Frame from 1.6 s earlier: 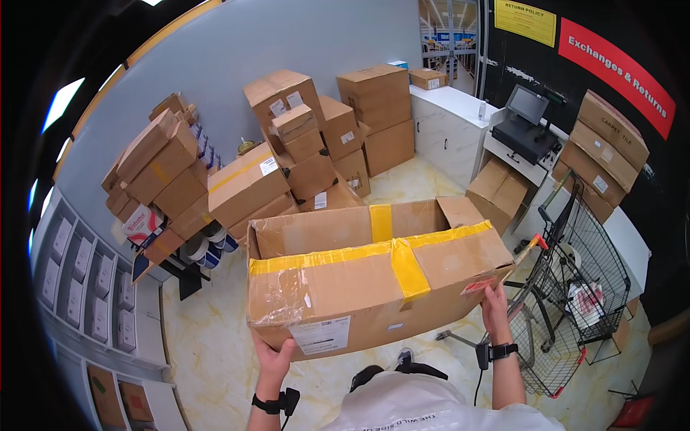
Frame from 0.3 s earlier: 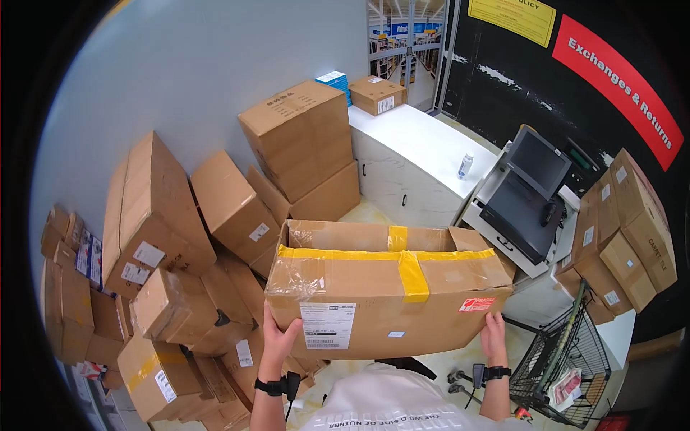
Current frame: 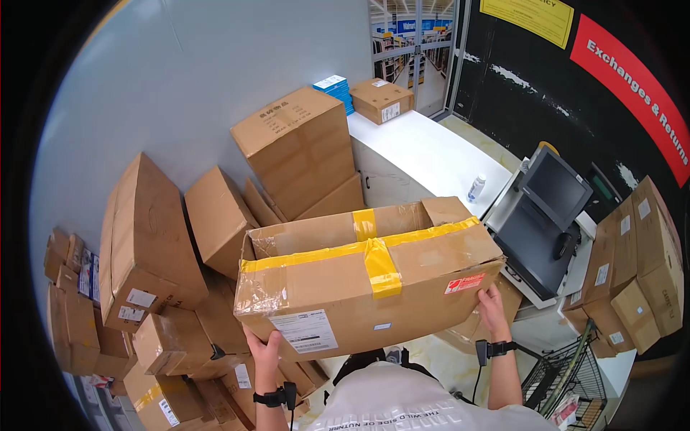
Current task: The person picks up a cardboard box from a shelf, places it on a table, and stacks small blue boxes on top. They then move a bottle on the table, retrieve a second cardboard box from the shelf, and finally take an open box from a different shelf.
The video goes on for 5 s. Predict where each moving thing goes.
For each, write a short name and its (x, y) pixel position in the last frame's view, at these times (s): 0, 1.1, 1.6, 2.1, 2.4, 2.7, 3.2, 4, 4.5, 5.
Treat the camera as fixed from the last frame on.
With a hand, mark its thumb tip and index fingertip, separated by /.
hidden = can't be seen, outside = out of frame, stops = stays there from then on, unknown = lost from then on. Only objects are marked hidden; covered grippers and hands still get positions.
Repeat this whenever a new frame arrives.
cardboard box with yellow tape and labels: (369, 282) (415, 138) (418, 112) (436, 136) (446, 150) (440, 150) (436, 142) (429, 130) (430, 129) (436, 135)
left hand: (277, 331)/(249, 310) (372, 78)/(361, 71) (386, 52)/(383, 51) (401, 69)/(404, 67) (410, 90)/(412, 85) (402, 100)/(404, 92) (397, 98)/(399, 90) (399, 95)/(397, 96) (400, 96)/(397, 86) (423, 119)/(433, 109)
right hand: (480, 290)/(478, 277) (474, 124)/(476, 123) (450, 101)/(460, 100) (462, 121)/(471, 124) (469, 133)/(476, 136) (465, 132)/(474, 135) (467, 124)/(474, 127) (459, 131)/(471, 136) (459, 129)/(475, 136) (447, 168)/(455, 173)

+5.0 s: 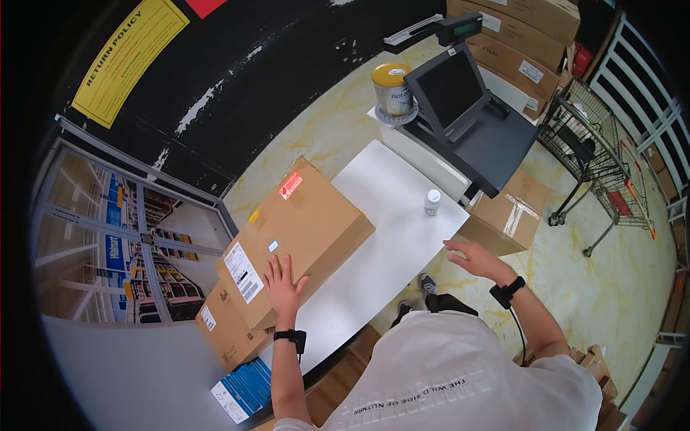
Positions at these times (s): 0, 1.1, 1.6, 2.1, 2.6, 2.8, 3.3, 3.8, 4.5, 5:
cardboard box with yellow tape and labels: (291, 241) (275, 237) (275, 237) (275, 237) (275, 237) (275, 237) (275, 237) (275, 237) hidden hidden
small white bottle: (432, 201) (432, 201) (437, 205) (478, 164) (460, 172) (459, 173) (452, 173) (452, 173) hidden hidden
left hand: (307, 276)/(286, 256) (402, 247)/(413, 224) (440, 203)/(439, 189) (483, 159)/(477, 146) (470, 169)/(470, 159) (470, 171)/(471, 159) (515, 203)/(528, 188) (574, 260)/(575, 252) (645, 246)/(651, 240) (661, 249)/(665, 246)
right hand: (449, 259)/(445, 244) (548, 318)/(550, 306) (561, 324)/(566, 314) (559, 255)/(561, 244) (551, 255)/(554, 245) (554, 267)/(557, 257) (575, 299)/(579, 292) (621, 317)/(623, 312) (648, 313)/(648, 313) (642, 320)/(640, 323)

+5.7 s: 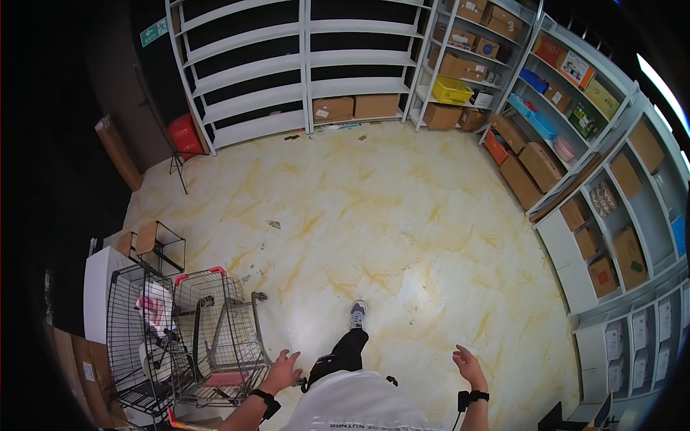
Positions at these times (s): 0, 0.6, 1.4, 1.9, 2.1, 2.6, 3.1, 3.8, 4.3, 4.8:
plain brown cardboard box: (376, 106) (376, 106) (376, 106) (376, 106) (376, 106) (376, 106) (378, 106) (384, 108) (397, 88) (410, 74)
left hand: (301, 372)/(297, 353) (374, 169)/(371, 173) (377, 128)/(376, 138) (387, 91)/(385, 97) (386, 80)/(387, 87) (386, 89)/(380, 89) (361, 101)/(355, 101) (368, 102)/(363, 101) (389, 85)/(381, 78) (418, 63)/(408, 54)
right hand: (454, 357)/(458, 346) (490, 298)/(487, 302) (472, 133)/(471, 135) (466, 111)/(466, 116) (455, 102)/(455, 106) (419, 85)/(418, 89) (400, 99)/(400, 100) (407, 104)/(406, 102) (427, 84)/(425, 85) (437, 67)/(430, 70)

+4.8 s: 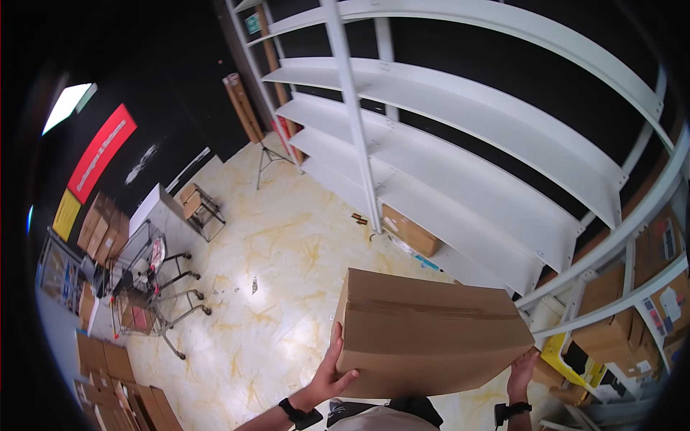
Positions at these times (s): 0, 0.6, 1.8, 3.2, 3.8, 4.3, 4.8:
plain brown cardboard box: (429, 332) (208, 396) (139, 413) (100, 371) (92, 346) (85, 335) (77, 320)
left hand: (359, 369)/(343, 330) outside outside (95, 391)/(97, 393) (86, 363)/(88, 364) (81, 352)/(82, 355) (72, 333)/(73, 335)
right hand: (539, 352)/(525, 341) (278, 349)/(274, 342) (125, 365)/(125, 364) (96, 345)/(95, 339) (90, 324)/(90, 320) (82, 314)/(83, 310) (76, 303)/(77, 298)

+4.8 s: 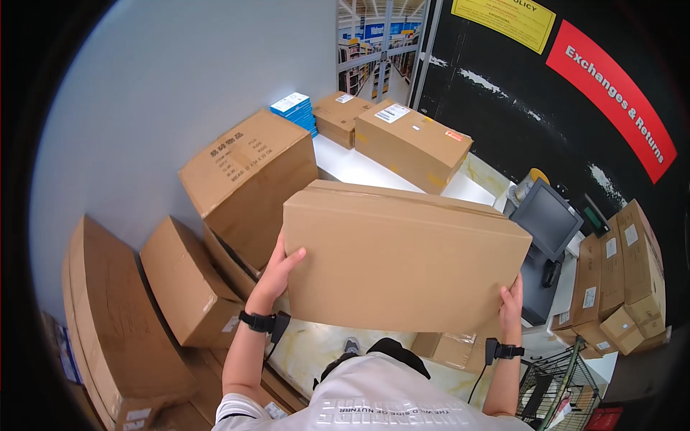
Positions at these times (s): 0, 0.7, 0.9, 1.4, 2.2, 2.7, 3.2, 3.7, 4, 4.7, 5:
cardboard box with yellow tape and labels: (412, 145) (412, 145) (412, 145) (412, 145) (403, 154) (421, 165) (445, 177) (449, 179) (447, 179) (445, 183) (437, 173)
plain brown cardboard box: (403, 259) (427, 115) (431, 104) (431, 116) (431, 123) (450, 136) (474, 149) (476, 149) (476, 147) (479, 144) (477, 136)
left hand: (304, 250)/(295, 223) (375, 53)/(381, 61) (388, 44)/(394, 54) (381, 59)/(387, 65) (363, 104)/(371, 114) (384, 110)/(390, 119) (414, 114)/(420, 124) (413, 117)/(419, 127) (410, 120)/(417, 129) (403, 129)/(408, 133) (415, 139)/(415, 128)
right hand: (502, 288)/(511, 265) (505, 131)/(514, 125) (501, 108)/(504, 106) (493, 119)/(492, 118) (476, 161)/(473, 165) (495, 176)/(493, 179) (518, 197)/(515, 195) (516, 206)/(512, 200) (511, 203)/(510, 200) (493, 223)/(487, 224) (458, 260)/(448, 266)

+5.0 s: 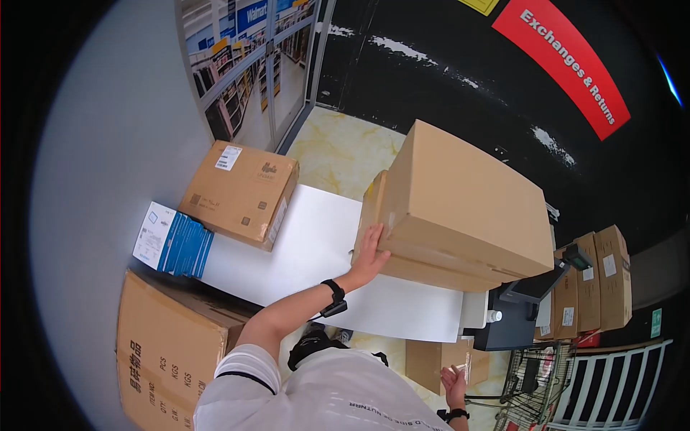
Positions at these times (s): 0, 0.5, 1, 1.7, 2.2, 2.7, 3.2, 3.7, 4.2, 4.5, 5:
cardboard box with yellow tape and labels: (415, 269) (418, 269) (430, 274) (425, 271) (423, 264) (423, 264) hidden hidden hidden hidden hidden
left hand: (387, 252)/(379, 225) (384, 254)/(371, 217) (386, 255)/(379, 217) (384, 257)/(379, 221) (383, 354)/(397, 328) (455, 425)/(475, 417) outside outside outside outside outside
right hand: (465, 370)/(452, 366) (441, 401)/(430, 397) (457, 382)/(450, 377) (419, 418)/(415, 414) outside outside outside outside outside outside outside

